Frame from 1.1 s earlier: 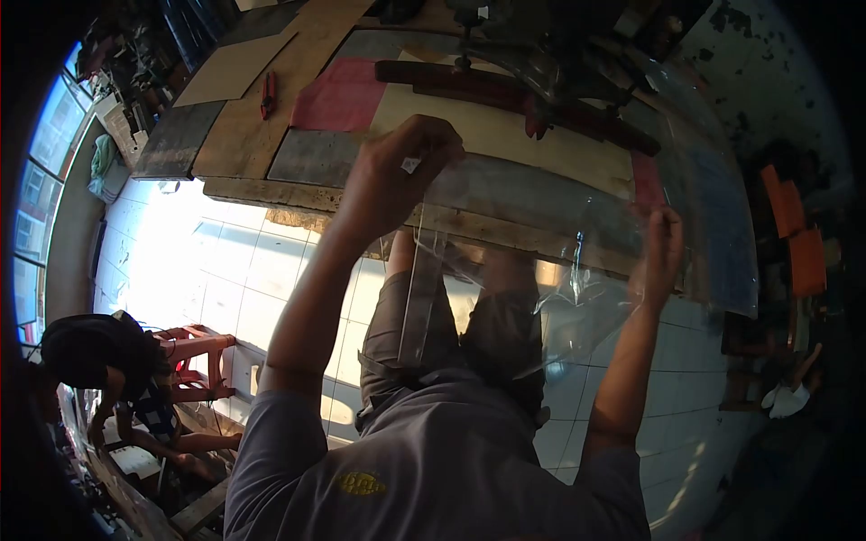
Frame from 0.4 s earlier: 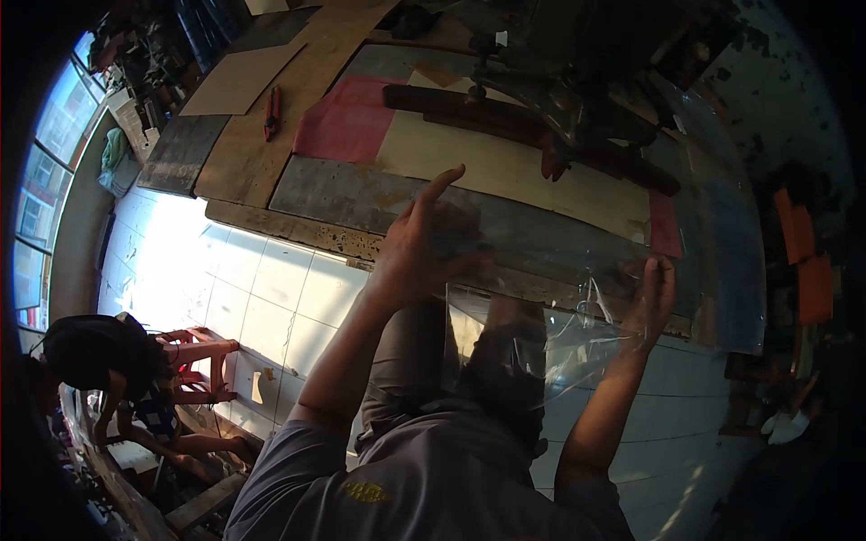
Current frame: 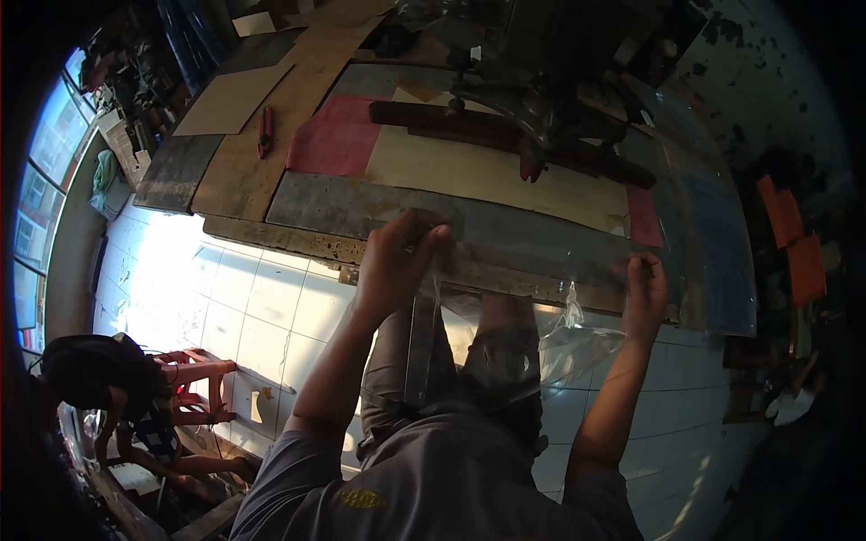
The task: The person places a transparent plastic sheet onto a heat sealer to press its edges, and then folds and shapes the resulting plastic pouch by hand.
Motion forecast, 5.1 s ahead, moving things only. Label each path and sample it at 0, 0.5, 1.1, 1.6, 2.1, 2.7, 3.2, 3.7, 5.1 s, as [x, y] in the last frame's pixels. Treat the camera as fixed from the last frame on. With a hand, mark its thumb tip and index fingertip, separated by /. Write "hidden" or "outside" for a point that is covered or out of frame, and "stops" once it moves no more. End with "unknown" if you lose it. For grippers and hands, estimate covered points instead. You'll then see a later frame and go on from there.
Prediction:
transparent plastic pouch: [525, 314] [521, 335] [526, 316] [526, 302] [518, 296] [513, 292] [529, 305] [532, 311] [502, 304]
left hand: [444, 230]/[442, 210] [446, 232]/[460, 232] [429, 210]/[447, 218] [404, 198]/[426, 198] [404, 205]/[421, 204] [387, 211]/[401, 206] [421, 215]/[428, 212] [413, 208]/[426, 207] [304, 268]/[294, 223]
right hand: [635, 260]/[632, 255] [662, 286]/[656, 280] [659, 281]/[652, 276] [643, 280]/[649, 251] [605, 292]/[634, 236] [613, 280]/[614, 250] [651, 269]/[644, 262] [666, 267]/[657, 259] [581, 369]/[585, 339]

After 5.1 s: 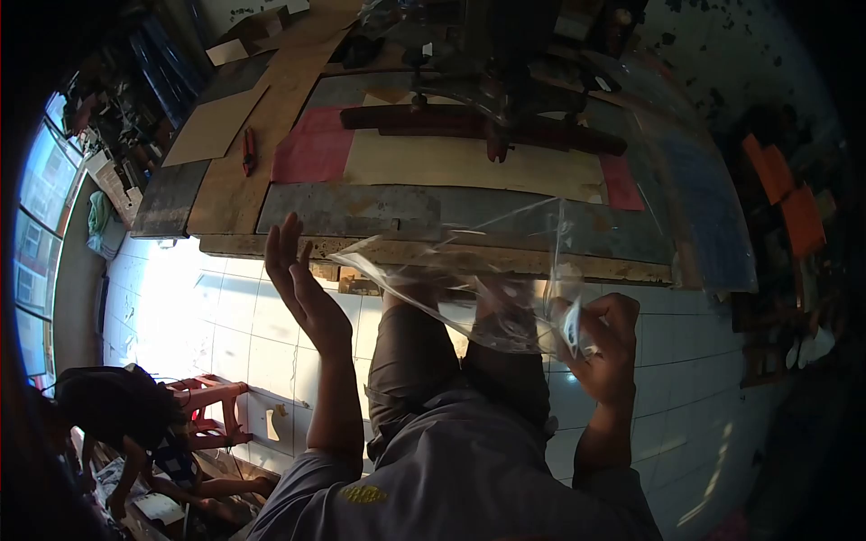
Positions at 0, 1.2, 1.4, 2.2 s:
transparent plastic pouch: [480, 277] [474, 331] [457, 325] [400, 361]
left hand: [289, 262]/[278, 224] [400, 290]/[446, 266] [362, 308]/[414, 265] [239, 377]/[287, 354]
right hand: [569, 334]/[565, 300] [550, 366]/[528, 343] [552, 381]/[549, 346] [577, 383]/[558, 390]

